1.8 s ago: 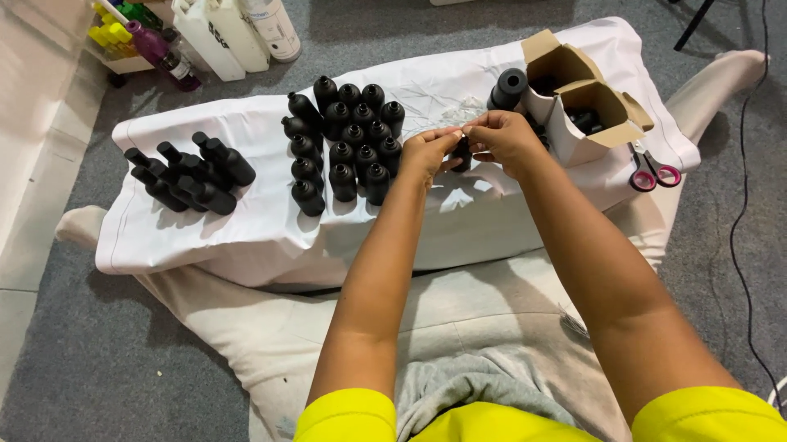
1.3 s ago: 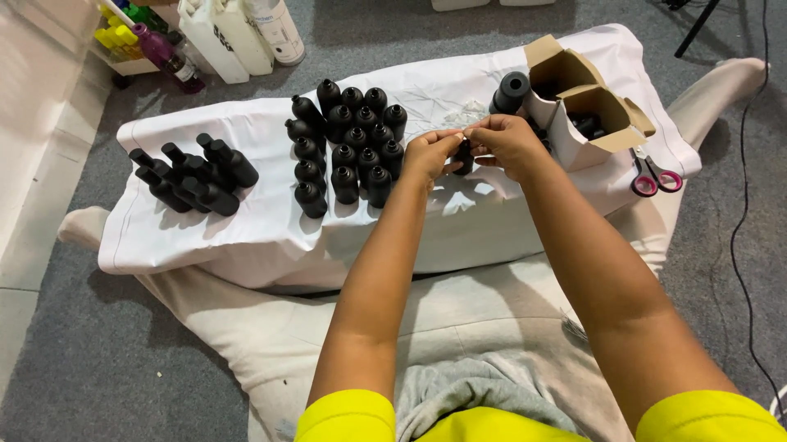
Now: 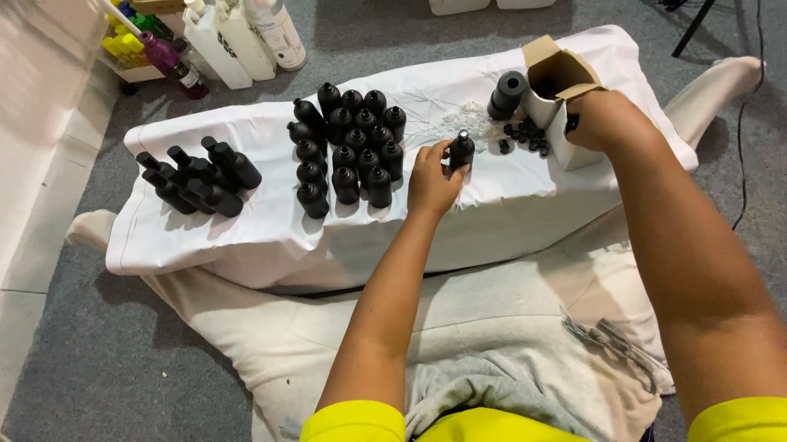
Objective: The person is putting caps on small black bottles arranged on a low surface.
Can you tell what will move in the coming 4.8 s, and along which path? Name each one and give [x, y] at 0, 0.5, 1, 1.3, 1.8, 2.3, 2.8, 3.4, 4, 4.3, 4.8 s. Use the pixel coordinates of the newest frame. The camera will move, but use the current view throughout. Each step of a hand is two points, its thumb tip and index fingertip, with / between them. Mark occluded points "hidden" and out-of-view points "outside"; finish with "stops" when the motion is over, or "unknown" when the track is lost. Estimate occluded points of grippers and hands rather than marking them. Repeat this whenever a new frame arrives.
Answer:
black bottle cap: hidden hidden hidden hidden [594, 71] [476, 108] [466, 128] [469, 130] hidden hidden hidden
left hand: [463, 168]/[452, 141] [465, 167]/[450, 146] [465, 167]/[453, 143] [466, 168]/[452, 143] [472, 169]/[453, 139] [455, 119]/[460, 100] [457, 124]/[456, 120] [469, 124]/[463, 135] [462, 127]/[463, 132] stops
right hand: [576, 130]/[569, 120] [568, 133]/[573, 126] [598, 122]/[576, 136] [601, 101]/[583, 108] [580, 78]/[570, 82] [489, 103]/[472, 102] [473, 124]/[457, 119] [464, 121]/[468, 131] [462, 127]/[460, 135] stops

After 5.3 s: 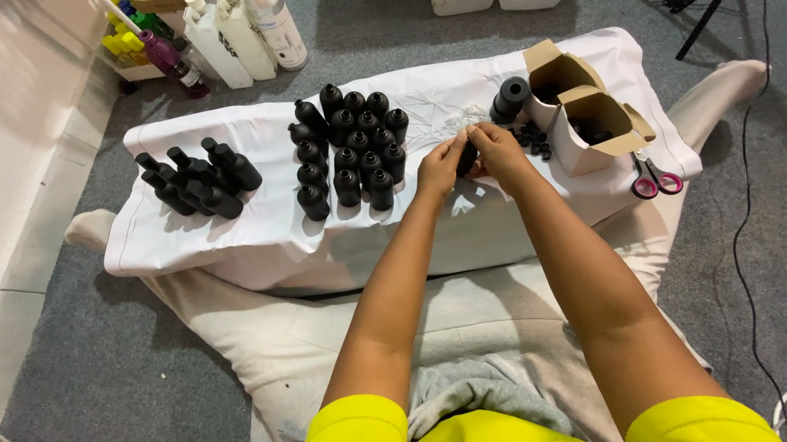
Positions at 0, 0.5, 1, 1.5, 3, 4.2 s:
small black bottle: [467, 158] [470, 145] [468, 146] [462, 144] [465, 149] [465, 132]
black bottle cap: hidden [473, 121] [472, 113] [468, 113] [473, 119] [442, 107]
left hand: [470, 131]/[465, 137] [481, 158]/[465, 133] [465, 139]/[475, 146] [466, 138]/[470, 140] [461, 135]/[470, 145] [454, 100]/[460, 100]
right hand: [467, 127]/[460, 136] [485, 111]/[476, 117] [478, 106]/[459, 106] [467, 104]/[458, 105] [474, 105]/[462, 112] [459, 139]/[471, 113]

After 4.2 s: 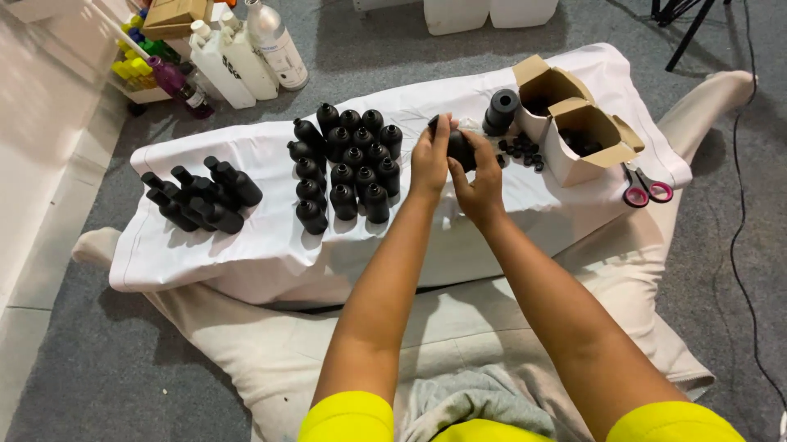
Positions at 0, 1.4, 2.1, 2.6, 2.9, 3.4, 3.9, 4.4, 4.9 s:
small black bottle: [459, 149] [485, 141] [478, 146] [468, 136] [471, 141] [477, 149] [465, 157] [470, 157] [462, 138]
black bottle cap: [435, 125] hidden hidden hidden hidden hidden [441, 160] [445, 137] [450, 111]
left hand: [447, 119]/[453, 118] [463, 112]/[473, 125] [454, 116]/[440, 149] [426, 109]/[441, 150] [444, 112]/[442, 156] [452, 119]/[445, 152] [436, 127]/[446, 181] [444, 120]/[439, 151] [481, 146]/[459, 131]
right hand: [452, 155]/[463, 131] [510, 120]/[494, 140] [476, 119]/[481, 157] [477, 105]/[470, 121] [474, 109]/[472, 132] [470, 126]/[471, 139] [451, 162]/[457, 155] [471, 133]/[472, 149] [482, 109]/[446, 136]

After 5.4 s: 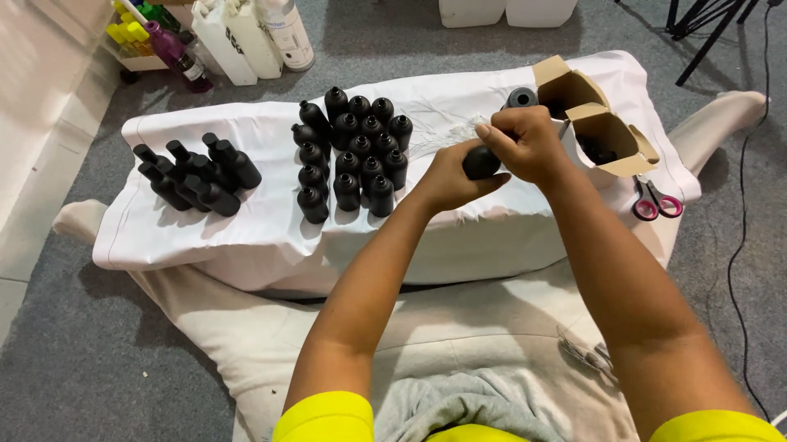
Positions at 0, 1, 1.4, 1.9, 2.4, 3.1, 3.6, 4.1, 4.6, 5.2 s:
small black bottle: [481, 162] [481, 134] [482, 132] [474, 145] [475, 148] [462, 147] [466, 142] [461, 140] [439, 132] [314, 147]
black bottle cap: hidden hidden hidden hidden hidden [489, 137] [483, 129] [478, 120] [448, 103] [314, 128]
left hand: [505, 180]/[495, 159] [485, 147]/[474, 116] [481, 146]/[477, 121] [482, 163]/[477, 132] [492, 167]/[494, 139] [475, 161]/[473, 128] [479, 154]/[479, 118] [474, 153]/[471, 116] [453, 140]/[446, 83] [342, 156]/[310, 113]
right hand: [476, 125]/[508, 151] [517, 104]/[523, 135] [526, 89]/[526, 134] [514, 97]/[517, 143] [506, 103]/[510, 147] [489, 112]/[489, 149] [489, 122]/[498, 148] [489, 107]/[483, 139] [468, 119]/[456, 115] [353, 151]/[338, 134]

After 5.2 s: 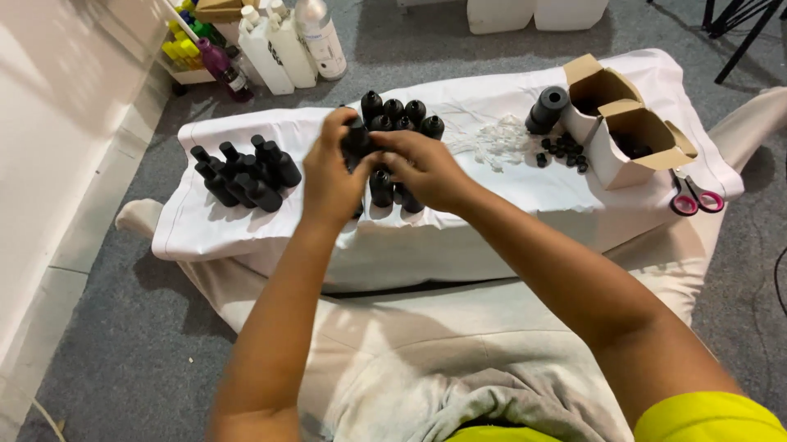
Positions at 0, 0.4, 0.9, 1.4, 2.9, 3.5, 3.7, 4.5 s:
small black bottle: [355, 146] [291, 178] [277, 184] [282, 184] [285, 190] stops
black bottle cap: [355, 128] [280, 168] hidden hidden [269, 172] stops
small black bottle: [409, 199] [409, 199] [409, 199] [409, 199] [424, 169] [468, 166] [490, 168] [489, 172]
left hand: [380, 154]/[353, 114] [304, 183]/[272, 160] [284, 196]/[271, 165] [287, 194]/[275, 164] [409, 162]/[419, 145] [458, 162]/[455, 148] [494, 172]/[483, 150] [493, 184]/[491, 152]
right hand: [390, 150]/[376, 134] [324, 204]/[308, 181] [298, 211]/[289, 187] [300, 200]/[289, 178] [415, 204]/[414, 177] [461, 186]/[475, 154] [493, 175]/[502, 154] [511, 169]/[514, 156]

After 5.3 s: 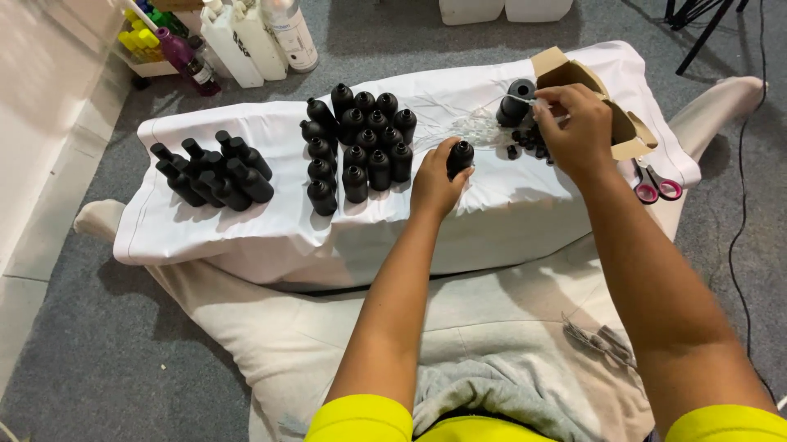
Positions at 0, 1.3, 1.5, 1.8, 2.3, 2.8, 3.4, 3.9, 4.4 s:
white spray pump with dip tube: [536, 103] [496, 134] [490, 140] [492, 139] [482, 144] [485, 138] [525, 113] [539, 93] [545, 94]
left hand: [471, 170]/[457, 139] [466, 112]/[476, 112] [480, 114]/[481, 117] [477, 110]/[475, 116] [471, 111]/[479, 115] [471, 114]/[475, 114] [445, 108]/[442, 114] [465, 124]/[462, 128] [479, 137]/[489, 128]
right hand: [540, 105]/[537, 95] [504, 132]/[507, 114] [488, 141]/[497, 121] [502, 136]/[501, 129] [490, 151]/[483, 147] [492, 137]/[489, 138] [510, 107]/[508, 109] [518, 98]/[516, 100] [526, 99]/[517, 106]

